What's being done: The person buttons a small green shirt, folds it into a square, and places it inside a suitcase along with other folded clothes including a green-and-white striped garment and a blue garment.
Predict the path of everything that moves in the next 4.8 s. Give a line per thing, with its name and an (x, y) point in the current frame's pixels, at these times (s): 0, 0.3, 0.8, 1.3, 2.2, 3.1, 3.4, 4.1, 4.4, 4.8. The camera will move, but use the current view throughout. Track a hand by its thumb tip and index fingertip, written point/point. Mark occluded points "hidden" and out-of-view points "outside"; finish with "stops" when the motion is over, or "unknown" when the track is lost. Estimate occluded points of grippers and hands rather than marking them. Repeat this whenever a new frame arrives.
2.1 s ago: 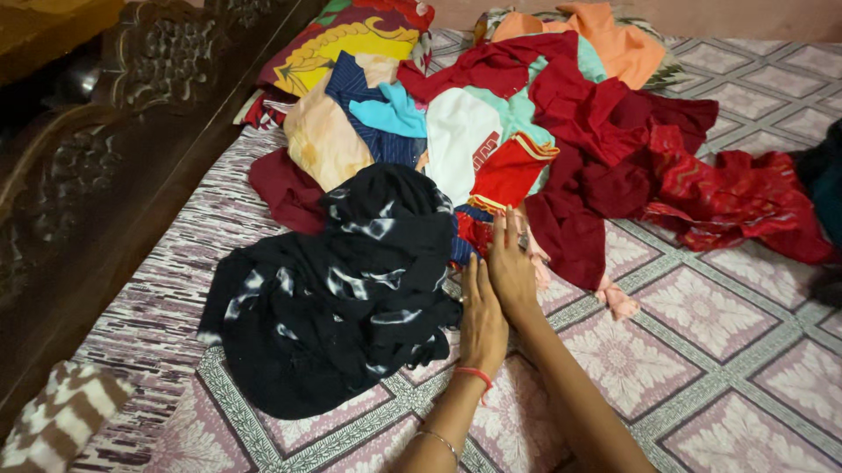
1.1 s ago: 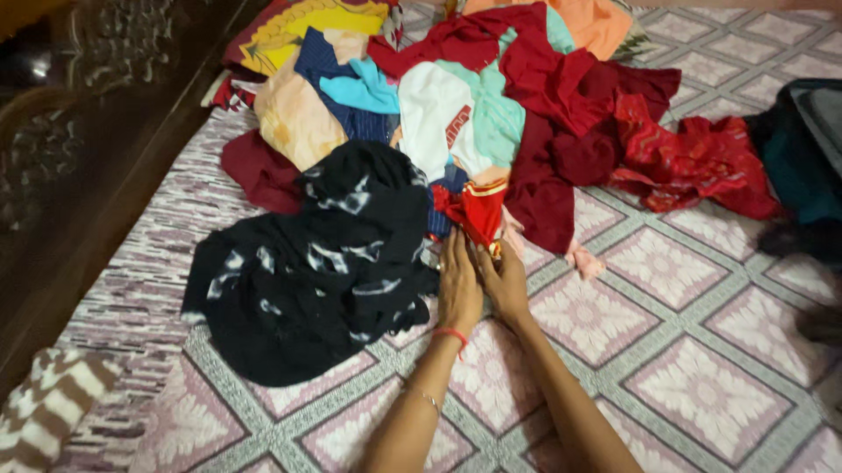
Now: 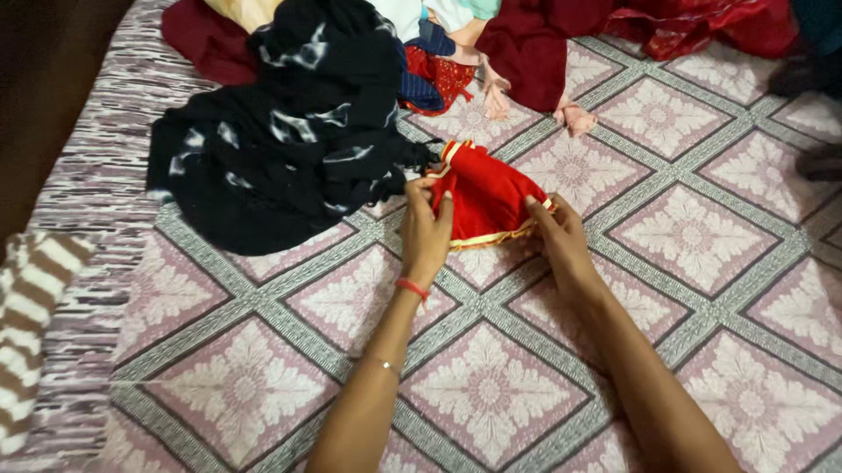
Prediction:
red shorts with yellow trim: (487, 197) (497, 203) (523, 198) (529, 219) (533, 214) (556, 263) (555, 262) (552, 252) (544, 251) (536, 260)
left hand: (444, 197)/(431, 187) (435, 193)/(437, 184) (459, 225)/(457, 213) (484, 221)/(485, 222) (463, 231)/(483, 223) (504, 258)/(498, 268) (502, 258)/(493, 254) (512, 266)/(499, 253) (499, 241)/(492, 230) (496, 244)/(490, 228)
right hand: (533, 203)/(527, 212) (535, 202)/(545, 201) (573, 196)/(594, 186) (581, 194)/(607, 171) (570, 282)/(568, 243) (618, 268)/(621, 273) (608, 260)/(623, 266) (600, 247)/(624, 229) (594, 248)/(599, 238) (582, 249)/(586, 247)

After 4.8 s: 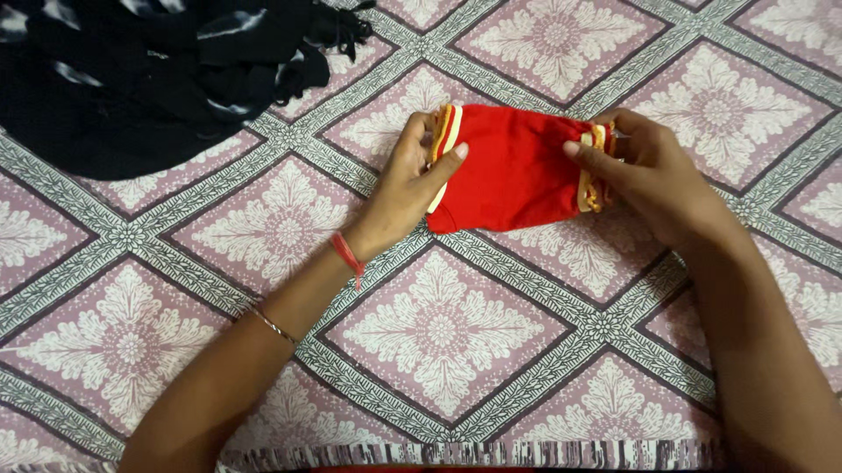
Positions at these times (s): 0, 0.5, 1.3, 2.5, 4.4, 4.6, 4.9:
red shorts with yellow trim: (513, 167) (524, 166) (514, 168) (533, 147) outside outside outside
left hand: (462, 150)/(455, 130) (466, 162)/(450, 106) (491, 185)/(468, 115) (470, 157)/(456, 151) outside outside outside
right hand: (572, 148)/(578, 148) (586, 136)/(613, 103) (527, 186)/(555, 115) (598, 126)/(613, 132) outside outside outside

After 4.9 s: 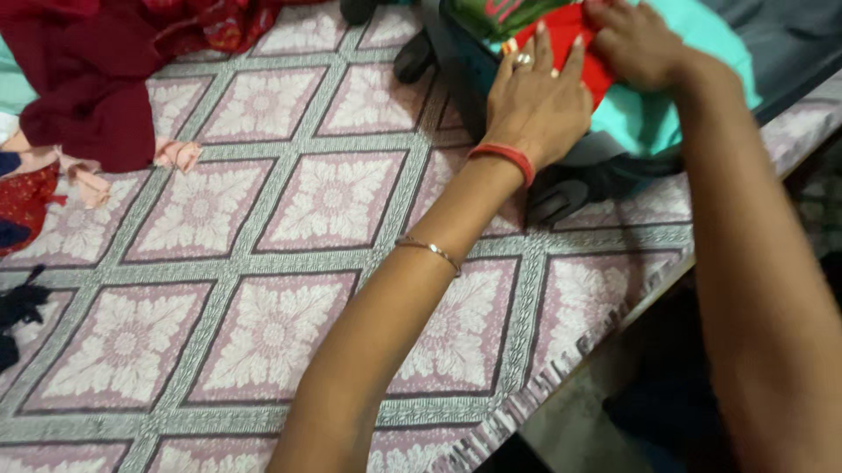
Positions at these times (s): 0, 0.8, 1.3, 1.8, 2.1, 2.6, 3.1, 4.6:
red shorts with yellow trim: (568, 46) (554, 59) (563, 46) (578, 64) (578, 64) hidden hidden hidden
navy pinstriped trousers: (11, 231) (11, 231) (11, 231) (11, 231) (11, 231) (11, 231) (11, 231) (50, 240)
black scarf with white pattern: (16, 315) (16, 315) (16, 315) (16, 315) (16, 315) (16, 315) (16, 315) outside
left hand: (580, 88)/(575, 35) (565, 107)/(547, 106) (533, 113)/(512, 59) (393, 152)/(365, 92) (287, 211)/(260, 159) (172, 287)/(140, 246) (90, 270)/(57, 248) outside
right hand: (601, 49)/(600, 39) (557, 86)/(555, 54) (546, 89)/(552, 57) (404, 153)/(390, 96) (304, 214)/(280, 163) (190, 285)/(163, 245) (103, 245)/(74, 220) (294, 171)/(282, 177)

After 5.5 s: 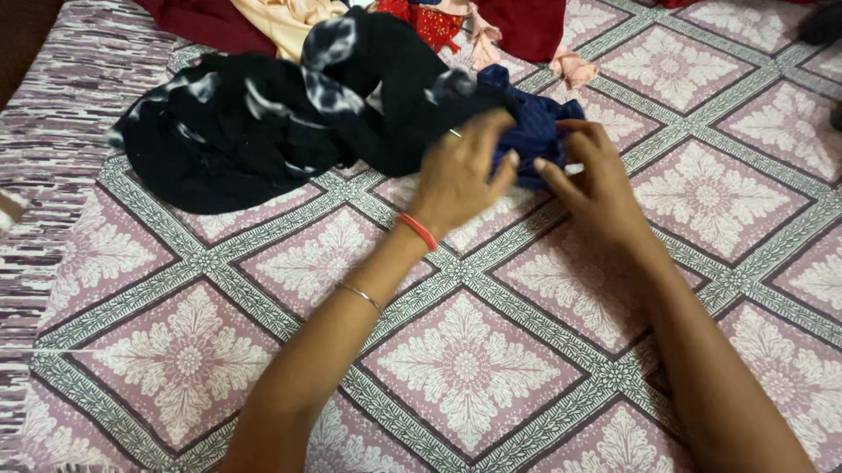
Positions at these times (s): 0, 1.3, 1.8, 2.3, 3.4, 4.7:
navy pinstriped trousers: (533, 129) (562, 199) (571, 201) (571, 188) (498, 178) (504, 242)
black scarf with white pattern: (303, 118) (355, 81) (349, 106) stops
left hand: (512, 153)/(501, 110) (440, 130)/(373, 88) (510, 165)/(475, 136) (559, 158)/(524, 123) (473, 203)/(435, 139) (418, 156)/(450, 166)
right hand: (539, 168)/(547, 147) (576, 161)/(582, 151) (569, 174)/(566, 160) (607, 135)/(606, 119) (522, 201)/(520, 174) (572, 162)/(561, 174)

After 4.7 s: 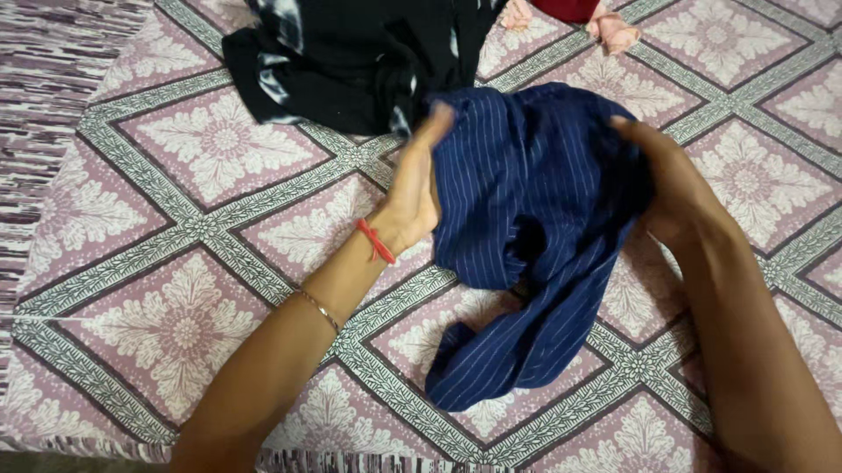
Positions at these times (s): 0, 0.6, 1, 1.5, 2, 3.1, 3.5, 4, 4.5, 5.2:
navy pinstriped trousers: (533, 217) (534, 213) (512, 241) (514, 243) (540, 244) (538, 173) (545, 175) (544, 164) (556, 176) (480, 97)
left hand: (444, 113)/(476, 128) (463, 139)/(472, 132) (500, 160)/(471, 100) (502, 175)/(475, 108) (545, 215)/(528, 118) (515, 166)/(499, 155) (534, 194)/(502, 176) (498, 164)/(480, 169) (546, 236)/(508, 210) (445, 117)/(424, 122)
right hand: (616, 130)/(598, 144) (646, 103)/(611, 117) (534, 164)/(535, 113) (520, 177)/(511, 124) (557, 143)/(565, 134) (670, 66)/(682, 52) (690, 68)/(700, 45) (735, 68)/(736, 47) (749, 61)/(738, 33) (766, 75)/(747, 106)

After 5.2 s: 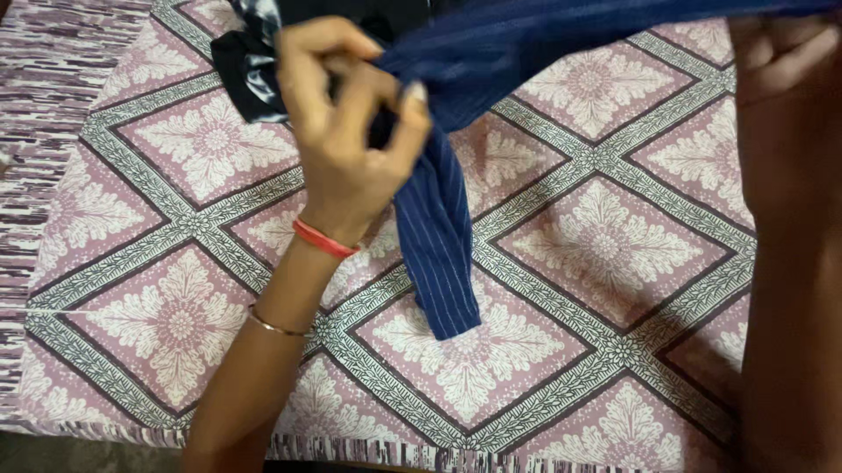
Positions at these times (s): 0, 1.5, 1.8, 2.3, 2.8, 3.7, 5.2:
navy pinstriped trousers: (467, 79) (580, 131) (583, 129) (642, 107) (633, 94) (630, 172) (564, 186)
left hand: (428, 102)/(407, 109) (462, 170)/(446, 166) (446, 180)/(436, 170) (447, 196)/(429, 184) (404, 147)/(415, 108) (447, 249)/(450, 239) (481, 139)/(497, 145)
right hand: (775, 38)/(755, 74) (806, 73)/(798, 72) (841, 45)/(832, 48) outside outside (841, 118)/outside (588, 138)/(597, 126)

